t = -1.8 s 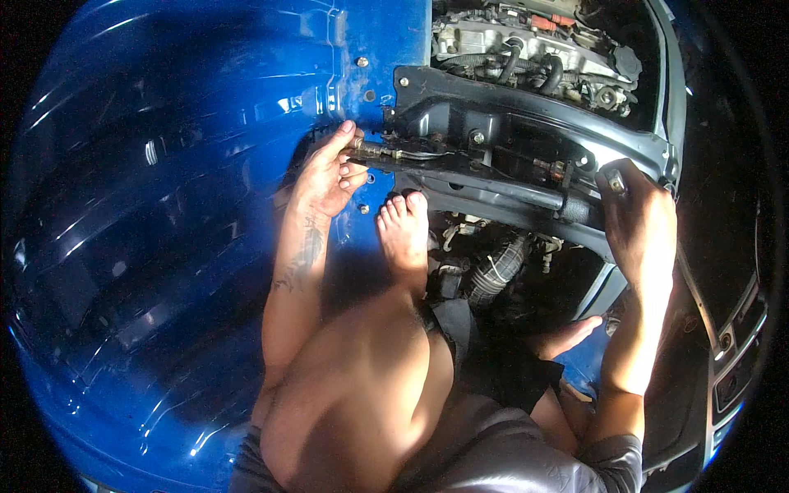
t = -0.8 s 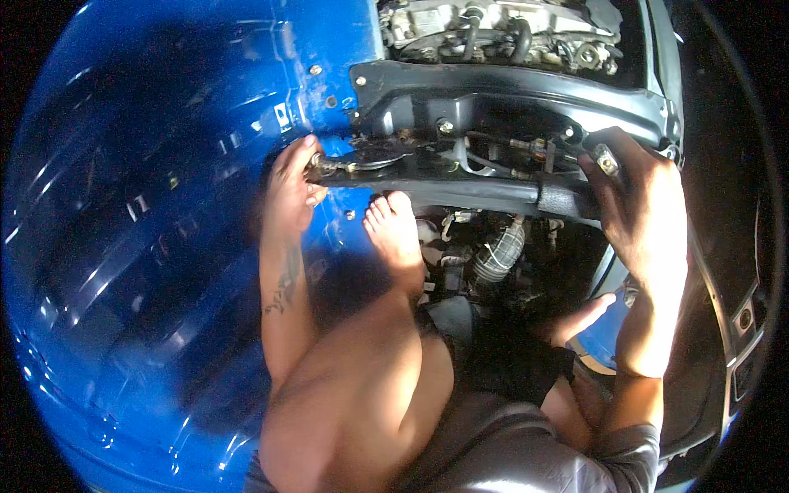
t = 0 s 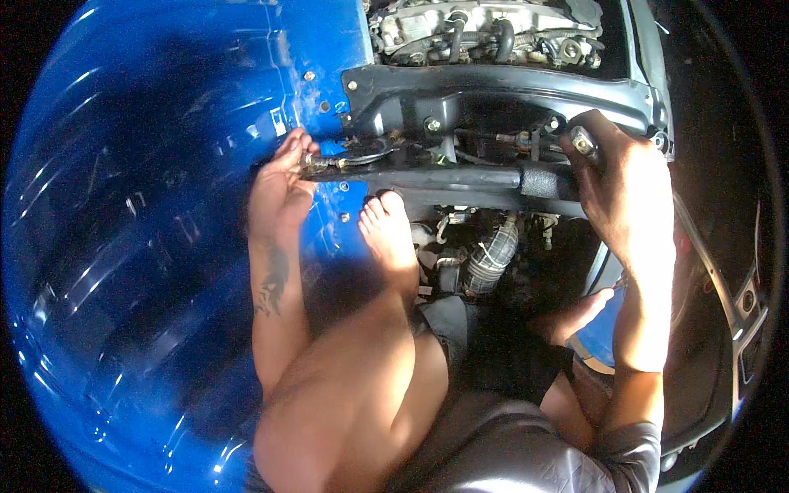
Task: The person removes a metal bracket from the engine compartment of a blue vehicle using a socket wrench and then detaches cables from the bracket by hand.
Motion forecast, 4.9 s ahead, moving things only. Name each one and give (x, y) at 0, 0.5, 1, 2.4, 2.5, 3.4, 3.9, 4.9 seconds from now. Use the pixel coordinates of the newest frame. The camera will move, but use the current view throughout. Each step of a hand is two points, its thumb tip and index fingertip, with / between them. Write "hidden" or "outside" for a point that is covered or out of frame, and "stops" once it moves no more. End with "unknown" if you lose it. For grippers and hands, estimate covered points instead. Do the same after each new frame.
black handbrake lever: (466, 179) (474, 159) (486, 144) (478, 144) (477, 145) (485, 151) (466, 173) (437, 158)
socket wrench: (584, 144) (593, 135) (600, 128) (596, 125) (594, 129) (633, 233) (618, 274) (596, 293)
small metal socket: (304, 163) (315, 156) (317, 144) (320, 156) (313, 152) (353, 182) hidden hidden
left hand: (297, 139)/(299, 134) (255, 120)/(275, 150) (296, 132)/(292, 121) (259, 133)/(269, 136) (285, 133)/(278, 117) (315, 153)/(323, 157) (353, 176)/(363, 185) (600, 264)/(562, 167)
right hand: (574, 142)/(585, 130) (574, 135)/(591, 134) (581, 126)/(595, 121) (577, 123)/(592, 119) (576, 123)/(591, 118) (597, 183)/(598, 184) (639, 279)/(584, 191) (657, 223)/(610, 159)

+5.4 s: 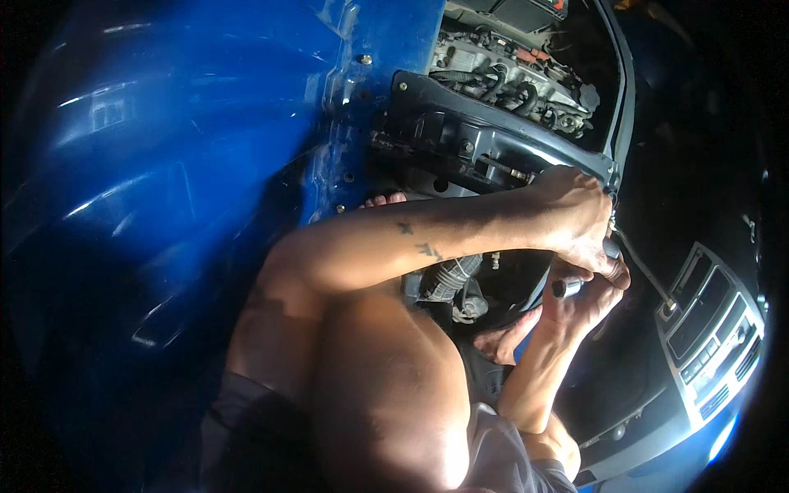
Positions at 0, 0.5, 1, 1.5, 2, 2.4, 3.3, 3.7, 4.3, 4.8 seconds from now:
black handbrake lever: (491, 187) (498, 178) (459, 191) stops
socket wrench: (577, 283) (584, 241) (641, 186) (538, 184) (522, 172) (523, 168) (515, 163) (521, 160) stops
small metal socket: hidden hidden (350, 100) (369, 122) (358, 121) (366, 130) (358, 125) (373, 128) stops
left hand: (610, 283)/(573, 230) (597, 225)/(584, 175) (365, 87)/(360, 71) (382, 102)/(378, 101) (374, 103)/(377, 111) (359, 121)/(368, 103) (348, 134)/(352, 105) (371, 112)/(368, 112) (367, 105)/(371, 99) (377, 97)/(374, 133)
right hand: (626, 258)/(610, 229) (607, 215)/(590, 201) (641, 136)/(630, 135) (535, 130)/(522, 134) (517, 116)/(504, 119) (517, 118)/(505, 122) (509, 115)/(496, 118) (519, 113)/(504, 117) (523, 108)/(504, 111) (522, 108)/(504, 110)

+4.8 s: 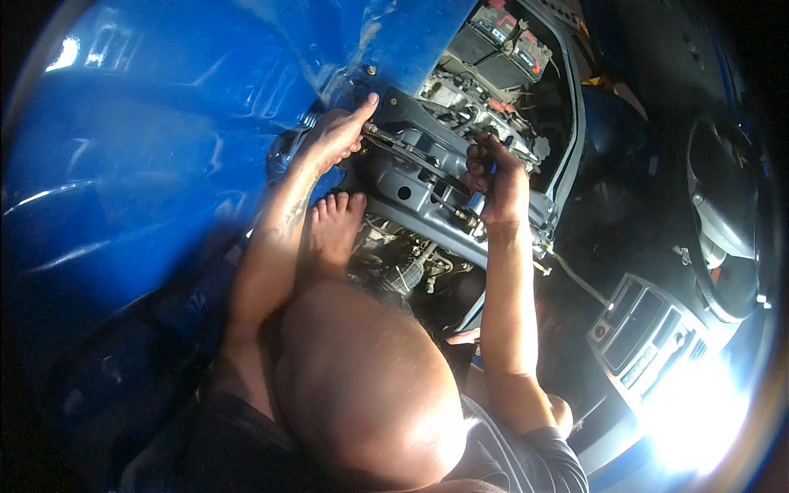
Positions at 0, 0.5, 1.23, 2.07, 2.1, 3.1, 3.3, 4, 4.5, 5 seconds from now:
black handbrake lever: (444, 175) (444, 175) (444, 175) (444, 175) (444, 175) (444, 175) (444, 175) (444, 175) (451, 167) (454, 143)
socket wrench: (485, 176) (484, 178) (470, 168) (488, 335) (482, 329) (524, 268) hidden hidden hidden hidden
small metal socket: (365, 127) (361, 126) (346, 123) (383, 228) (389, 233) (352, 276) (344, 285) hidden hidden hidden
left hand: (378, 102)/(362, 133) (361, 106)/(364, 129) (353, 99)/(352, 120) (394, 238)/(385, 231) (398, 252)/(392, 241) (355, 274)/(349, 266) (348, 283)/(344, 281) (307, 352)/(298, 348) (523, 235)/(512, 216) (532, 240)/(514, 212)
right hand: (495, 137)/(479, 137) (494, 138)/(477, 138) (477, 132)/(464, 136) (488, 322)/(484, 310) (484, 317)/(479, 304) (538, 253)/(535, 251) (540, 249)/(538, 246) (541, 261)/(547, 259) (476, 287)/(493, 280) (493, 264)/(513, 259)

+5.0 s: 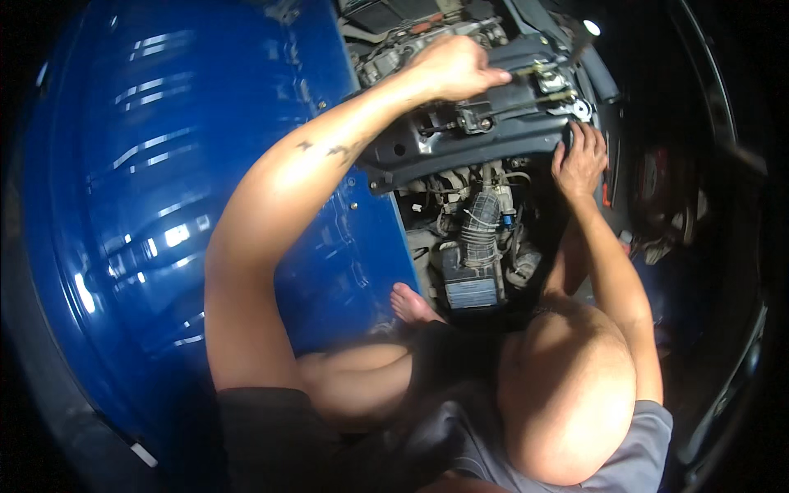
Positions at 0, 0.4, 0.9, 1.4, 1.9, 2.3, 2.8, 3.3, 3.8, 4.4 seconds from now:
black handbrake lever: (417, 84) (443, 67) (443, 67) (443, 67) (433, 78) (423, 69) (407, 54) (425, 79) (401, 102) (427, 98)
left hand: (509, 84)/(472, 81) (481, 81)/(457, 84) (368, 70)/(366, 63) (435, 63)/(440, 65) (513, 55)/(495, 53) (507, 48)/(496, 70) (495, 51)/(467, 75) (511, 73)/(489, 90) (521, 96)/(490, 78) (475, 89)/(474, 66)
right hand: (563, 144)/(574, 122) (564, 149)/(577, 126) (580, 207)/(589, 187) (587, 236)/(591, 222) (584, 231)/(591, 217) (588, 234)/(595, 222) (579, 236)/(587, 218) (581, 250)/(585, 234) (577, 238)/(581, 231) (586, 247)/(586, 239)

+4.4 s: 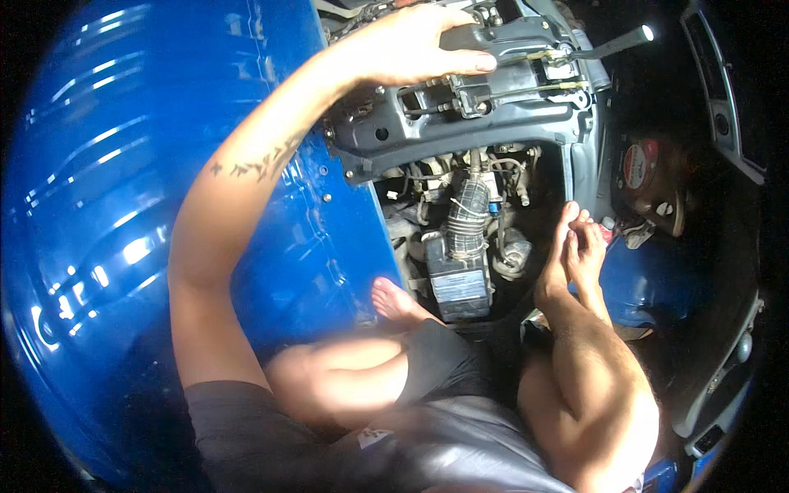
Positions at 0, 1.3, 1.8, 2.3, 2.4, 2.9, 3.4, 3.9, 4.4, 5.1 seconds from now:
metal bracket with two slots: hidden hidden hidden hidden hidden (752, 297) hidden (595, 207) (583, 216) (576, 181)
left hand: (488, 69)/(480, 44) (440, 103)/(433, 75) (429, 103)/(427, 70) (423, 102)/(417, 70) (429, 105)/(426, 71) (427, 108)/(422, 74) (430, 105)/(424, 72) (598, 232)/(605, 196) (577, 229)/(581, 208) (558, 182)/(563, 166)
right hand: (576, 235)/(576, 227) (574, 222)/(577, 219) (567, 209)/(571, 218) unknown

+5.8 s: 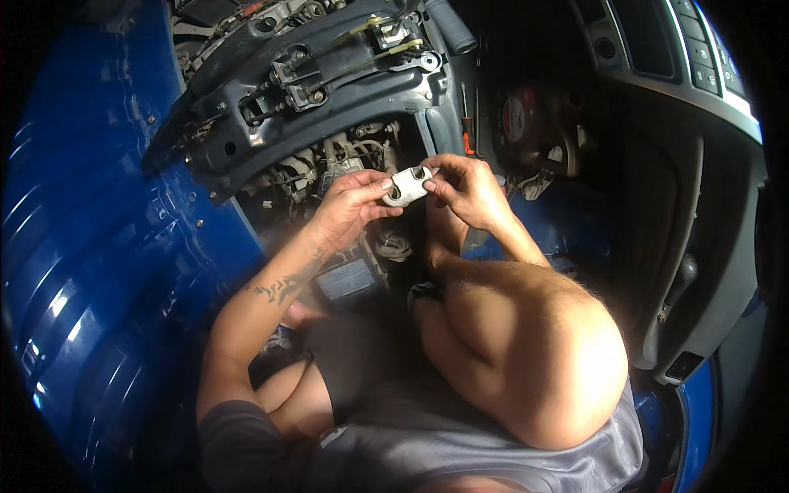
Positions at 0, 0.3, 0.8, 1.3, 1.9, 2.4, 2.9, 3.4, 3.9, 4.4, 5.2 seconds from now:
metal bracket with two slots: (408, 186) (412, 192) (420, 203) (425, 207) (381, 176) (354, 210) (291, 166) (291, 177) (294, 174) (289, 178) (286, 160)
left hand: (385, 180)/(394, 181) (387, 183)/(397, 184) (408, 211)/(420, 194) (415, 200)/(426, 188) (379, 184)/(384, 162) (324, 196)/(344, 190) (265, 185)/(273, 171) (256, 192)/(272, 172) (264, 199)/(260, 163) (270, 209)/(247, 174) (269, 183)/(247, 154)
right hand: (429, 186)/(427, 170) (434, 189)/(430, 175) (435, 182)/(426, 170) (433, 190)/(424, 179) (386, 199)/(371, 156) (346, 192)/(352, 173) (309, 165)/(323, 166) (312, 177)/(315, 167) (318, 157)/(302, 149) (320, 150)/(295, 150) (312, 152)/(294, 131)

